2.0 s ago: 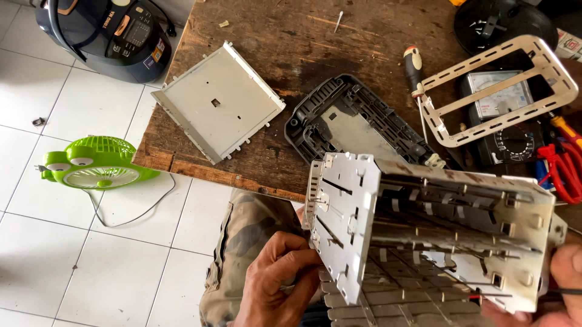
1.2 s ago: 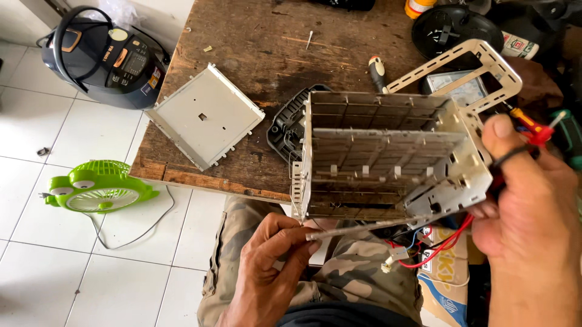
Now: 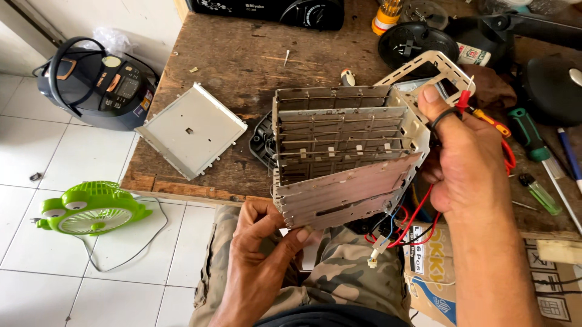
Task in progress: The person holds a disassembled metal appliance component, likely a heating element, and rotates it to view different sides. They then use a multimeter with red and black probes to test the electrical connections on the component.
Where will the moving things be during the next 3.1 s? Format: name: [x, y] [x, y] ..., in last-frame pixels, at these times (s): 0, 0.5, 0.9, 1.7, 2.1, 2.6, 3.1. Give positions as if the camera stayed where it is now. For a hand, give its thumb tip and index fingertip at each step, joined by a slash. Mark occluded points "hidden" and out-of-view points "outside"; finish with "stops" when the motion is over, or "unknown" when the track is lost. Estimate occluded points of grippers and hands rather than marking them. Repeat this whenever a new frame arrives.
left hand: [308, 235]/[308, 232] [306, 239]/[301, 237] [291, 239]/[286, 226] [288, 245]/[288, 236] [287, 242]/[288, 239] [289, 238]/[294, 234] [291, 239]/[288, 237]
right hand: [427, 94]/[428, 123] [424, 91]/[419, 114] [425, 88]/[422, 112] [426, 89]/[423, 113] [427, 88]/[429, 114] [427, 91]/[434, 121] [431, 93]/[432, 122]

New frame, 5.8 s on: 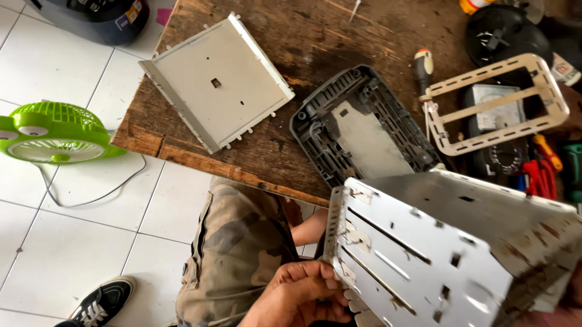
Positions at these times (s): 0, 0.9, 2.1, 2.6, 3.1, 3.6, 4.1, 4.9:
multimeter test probes with leads: hidden outside [571, 298] stops
left hand: [337, 282]/[337, 286] [330, 277]/[328, 267] [321, 278]/[319, 265] [319, 300]/[338, 283] [323, 303]/[344, 289] [314, 296]/[330, 288] [321, 284]/[326, 271] [321, 283]/[327, 276]
right hand: [536, 243]/[553, 232] [579, 269]/[547, 242] [536, 244]/[495, 234] [549, 254]/[499, 244] [543, 259]/[493, 252] [531, 257]/[485, 252] [537, 259]/[488, 254] [552, 247]/[505, 239]

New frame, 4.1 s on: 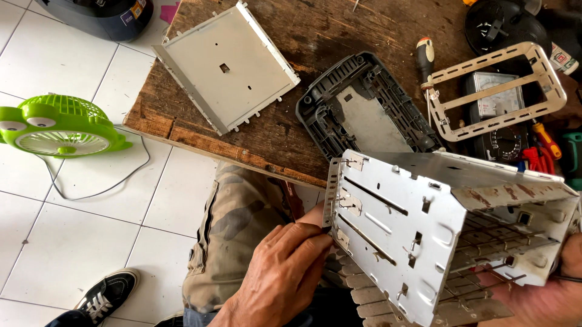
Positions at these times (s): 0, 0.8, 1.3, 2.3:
right hand: [536, 239]/[488, 236] [550, 228]/[505, 222] [533, 224]/[493, 221] [535, 226]/[494, 224]

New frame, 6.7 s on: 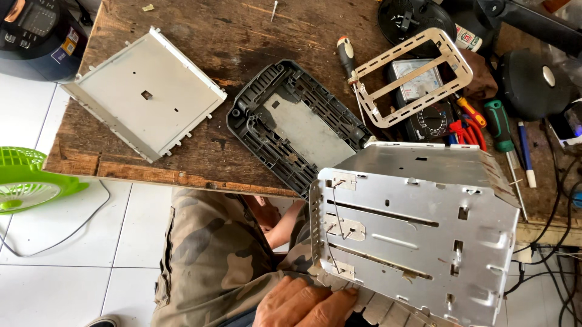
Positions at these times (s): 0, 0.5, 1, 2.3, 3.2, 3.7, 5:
metal toaster heating assembly: [414, 232] [422, 232] [424, 230] [394, 231] [370, 225] [365, 222] [362, 222]
multimeter test probes with leads: hidden hidden hidden [509, 193] [517, 208] [513, 214] [510, 217]
left hand: [349, 303]/[356, 293] [361, 303]/[360, 298] [339, 291]/[353, 294] [322, 298]/[325, 281] [292, 275]/[304, 257] [285, 271]/[295, 251] [280, 275]/[285, 250]

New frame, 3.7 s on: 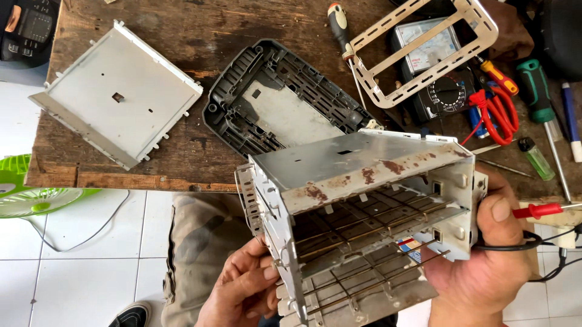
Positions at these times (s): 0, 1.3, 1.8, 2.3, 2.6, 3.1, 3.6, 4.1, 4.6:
metal toaster heating assembly: [359, 221] [356, 221] [358, 221] [362, 222] [366, 223] [369, 221] stops
multimeter test probes with leads: [540, 211] [535, 214] [531, 220] [527, 220] [515, 223] [509, 229] [497, 264] [501, 262] [501, 261]
left hand: [277, 274]/[289, 251] [273, 277]/[278, 250] [277, 274]/[280, 246] [259, 273]/[266, 242] [265, 277]/[270, 245] [275, 265]/[273, 242] [275, 271]/[276, 241] [270, 282]/[276, 240] [267, 274]/[273, 239]
right hand: [497, 209]/[474, 179] [491, 216]/[466, 178] [487, 221]/[471, 183] [487, 221]/[473, 187] [487, 220]/[474, 187] [487, 219]/[473, 186] [492, 214]/[481, 180] [493, 208]/[485, 179] [488, 211]/[483, 178]

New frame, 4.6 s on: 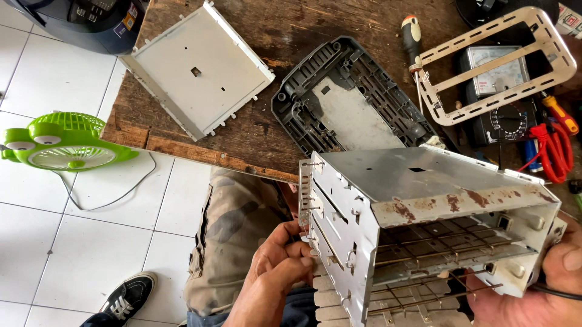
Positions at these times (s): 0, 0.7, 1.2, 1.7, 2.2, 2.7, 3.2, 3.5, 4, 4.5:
metal toaster heating assembly: [427, 232] [429, 231] [431, 231] [430, 231] [428, 229] [423, 233] [416, 234] [413, 235] [411, 234] [407, 232]
multimeter test probes with leads: [562, 293] [559, 294] [559, 295] [559, 295] [559, 293] outside outside outside outside outside
left hand: [309, 265]/[314, 233] [310, 257]/[320, 234] [316, 272]/[324, 233] [315, 274]/[325, 232] [322, 267]/[326, 232] [322, 262]/[327, 228] stops
right hand: [557, 241]/[550, 209] [551, 243]/[551, 201] [550, 240]/[541, 207] [553, 247]/[554, 205] [557, 243]/[545, 220] [564, 252]/[543, 212] [559, 254]/[541, 217] [564, 258]/[544, 221] [567, 255]/[547, 219] [569, 254]/[536, 210]

